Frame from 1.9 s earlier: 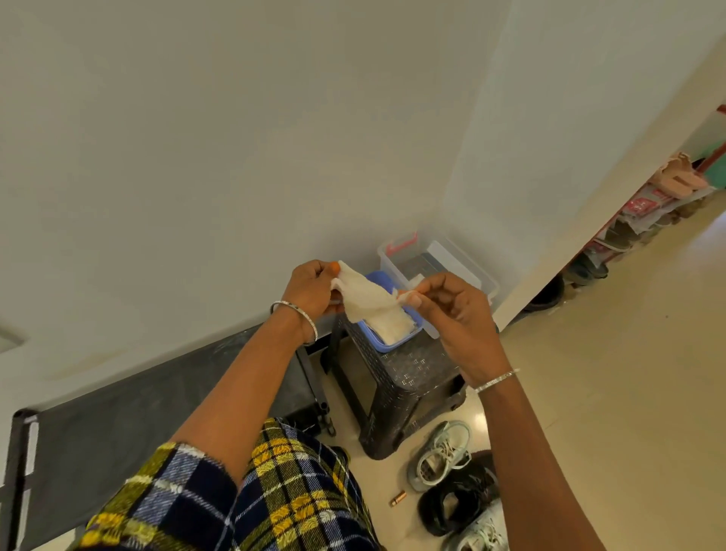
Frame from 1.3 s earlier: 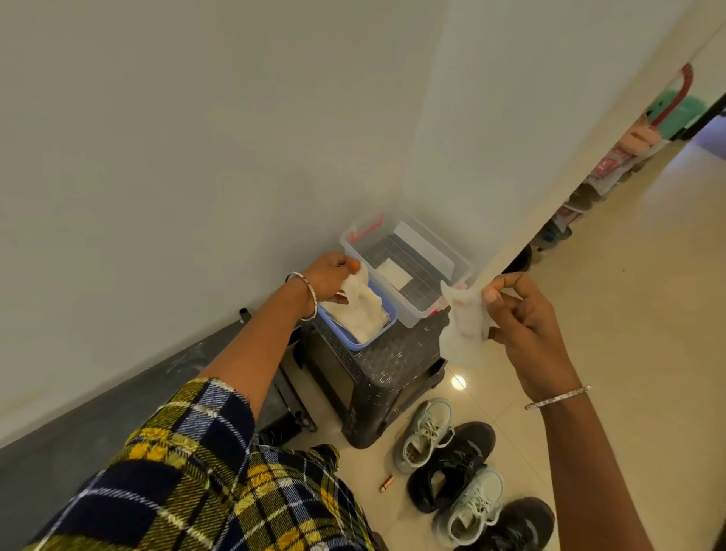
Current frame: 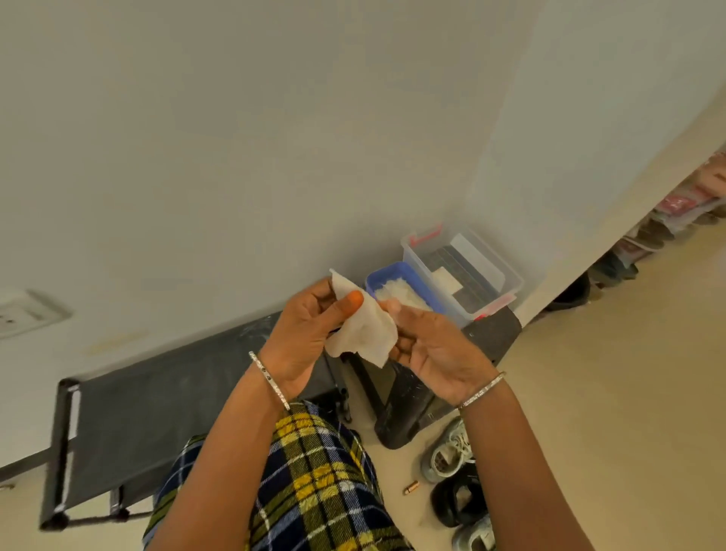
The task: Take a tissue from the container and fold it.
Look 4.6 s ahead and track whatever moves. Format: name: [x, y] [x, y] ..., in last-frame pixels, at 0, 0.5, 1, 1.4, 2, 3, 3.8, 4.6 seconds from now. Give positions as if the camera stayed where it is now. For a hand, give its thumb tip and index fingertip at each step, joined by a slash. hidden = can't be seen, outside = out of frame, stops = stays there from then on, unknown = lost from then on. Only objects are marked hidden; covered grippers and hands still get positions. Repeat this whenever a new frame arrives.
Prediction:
small white tissue: [363, 326] [261, 383] [125, 498] outside [87, 497] outside outside outside
left hand: [356, 298]/[361, 293] [235, 373]/[188, 330] [47, 511]/[24, 482] outside [43, 514]/[42, 460] outside outside outside
right hand: [394, 305]/[377, 308] [297, 368]/[293, 328] [159, 457]/[140, 446] outside/[26, 522] [62, 489]/[90, 454] outside/[78, 549] outside outside

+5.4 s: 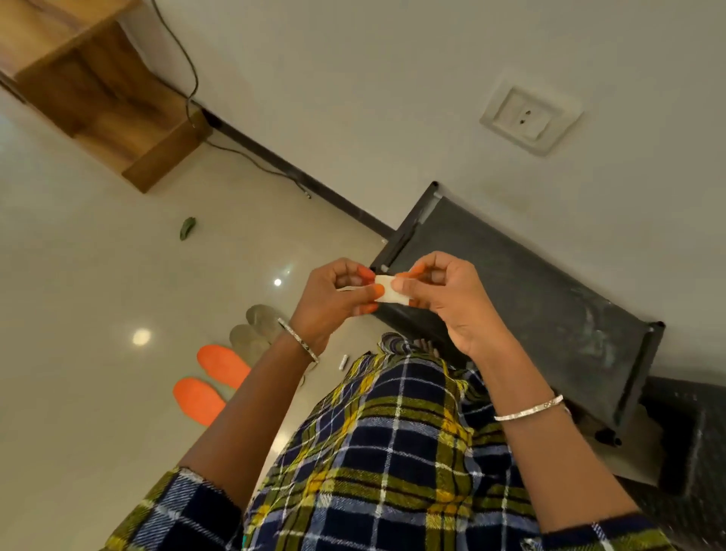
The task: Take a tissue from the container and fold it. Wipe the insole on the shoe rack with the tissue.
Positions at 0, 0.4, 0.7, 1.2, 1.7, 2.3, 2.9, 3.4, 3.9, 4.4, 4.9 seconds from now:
small white tissue: [390, 290] [370, 295] [366, 290] [372, 292] [373, 287] [439, 316] [647, 431] [633, 370] [654, 337] [631, 338] [579, 318]
beige insole: [267, 322] [267, 322] [267, 322] [281, 334] [293, 329] [329, 313] [495, 315] [541, 321] [519, 299] [510, 293] [510, 293]
left hand: [382, 292]/[375, 281] [314, 324]/[317, 322] [291, 363]/[296, 362] [294, 355]/[289, 359] [300, 341]/[298, 343] [315, 327]/[317, 328] [480, 326]/[481, 331] [523, 305]/[519, 307] [516, 276]/[517, 274] [563, 372]/[546, 321] [559, 370]/[555, 323]
right hand: [393, 283]/[404, 276] [370, 297]/[369, 288] [367, 291]/[363, 282] [379, 291]/[372, 285] [378, 288]/[371, 279] [442, 321]/[441, 303] [648, 436]/[661, 428] [627, 376]/[637, 373] [650, 341]/[661, 339] [632, 343]/[639, 334] [576, 324]/[576, 314]

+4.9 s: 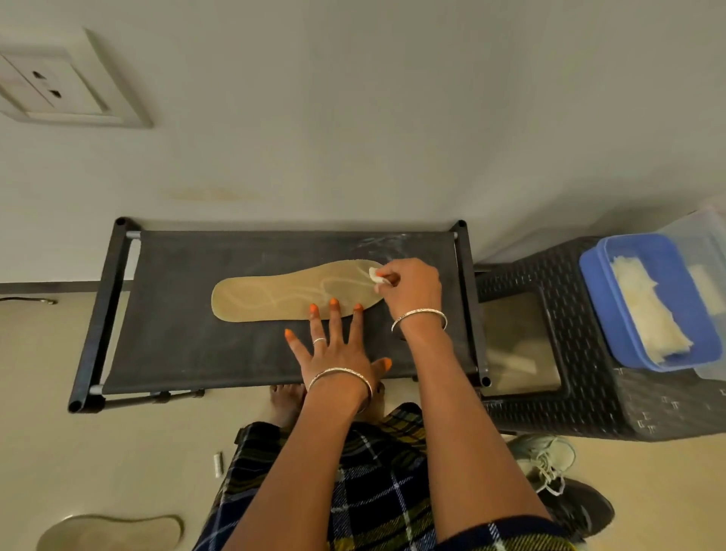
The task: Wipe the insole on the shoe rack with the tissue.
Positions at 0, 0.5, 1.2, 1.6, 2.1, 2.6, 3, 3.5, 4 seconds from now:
small white tissue: [378, 276] [371, 288] [375, 284] [370, 295] [379, 277] [368, 291] [371, 288] [379, 270] [373, 284]
right hand: [378, 285]/[373, 274] [375, 293]/[371, 285] [379, 290]/[374, 283] [375, 298]/[371, 291] [388, 275]/[383, 270] [371, 295]/[370, 286] [376, 287]/[375, 281] [383, 276]/[380, 265] [371, 285]/[372, 278]

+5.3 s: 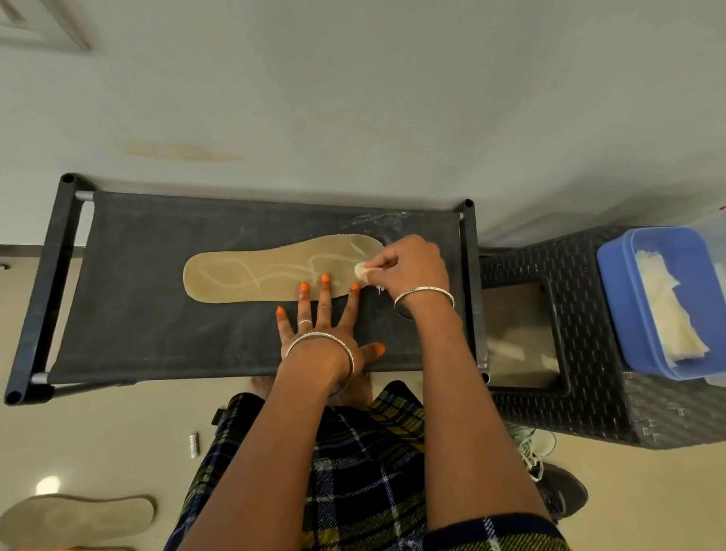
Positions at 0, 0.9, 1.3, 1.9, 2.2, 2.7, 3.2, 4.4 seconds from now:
small white tissue: [364, 272] [358, 266] [378, 251] [370, 251] [367, 250] [361, 249] [344, 250] [357, 247]
left hand: [381, 347]/[354, 283] [375, 347]/[349, 281] [373, 346]/[349, 281] [373, 346]/[349, 281] [372, 346]/[348, 281] [374, 346]/[349, 282] [373, 345]/[348, 281] [364, 349]/[345, 291]
right hand: [364, 273]/[367, 265] [360, 264]/[361, 258] [376, 250]/[377, 246] [374, 251]/[373, 245] [371, 252]/[369, 246] [362, 251]/[359, 246] [348, 250]/[346, 240] [364, 243]/[368, 241]

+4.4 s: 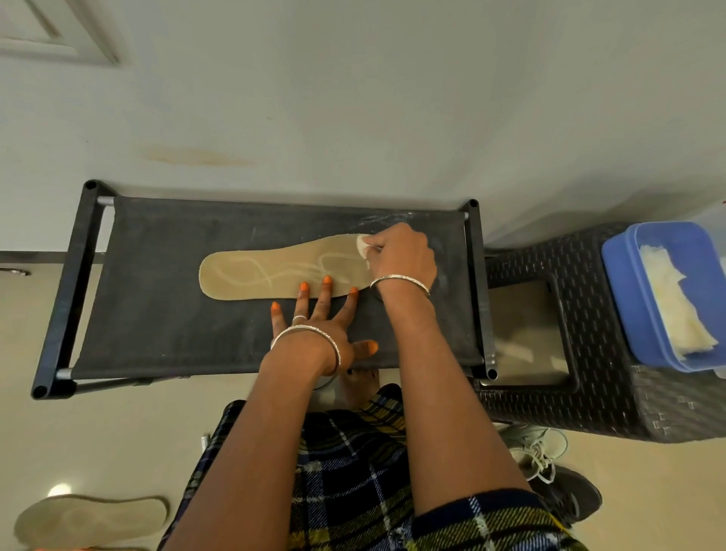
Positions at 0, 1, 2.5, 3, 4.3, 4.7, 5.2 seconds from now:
small white tissue: [364, 245] [370, 263] [391, 254] [364, 254] [355, 257] [367, 241] [350, 239]
right hand: [372, 241]/[376, 240] [371, 258]/[372, 255] [390, 253]/[393, 251] [365, 256]/[364, 252] [355, 255]/[357, 247] [369, 238]/[364, 231] [354, 240]/[350, 231]

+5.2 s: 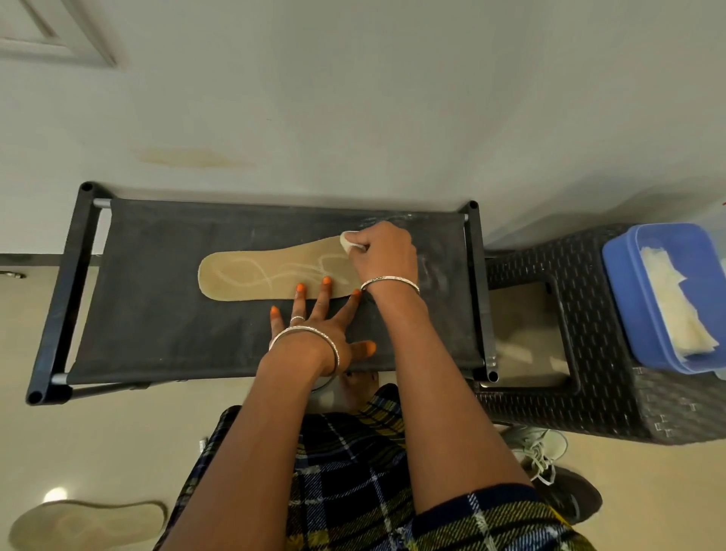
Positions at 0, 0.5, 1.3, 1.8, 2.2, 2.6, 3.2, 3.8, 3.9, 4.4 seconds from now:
small white tissue: [349, 242] [374, 259] [381, 272] [353, 260] [349, 262] [351, 262] [357, 247] [343, 253] [370, 246] [375, 239]
left hand: [371, 345]/[356, 289] [369, 342]/[355, 289] [369, 340]/[355, 289] [361, 347]/[348, 290] [357, 349]/[343, 291] [353, 346]/[340, 290] stops
right hand: [354, 243]/[349, 234] [378, 252]/[383, 246] [385, 262]/[400, 253] [354, 260]/[355, 256] [351, 260]/[350, 257] [355, 259]/[352, 254] [361, 247]/[361, 247] [346, 249]/[346, 247] [376, 243]/[375, 240] [383, 232]/[384, 236]

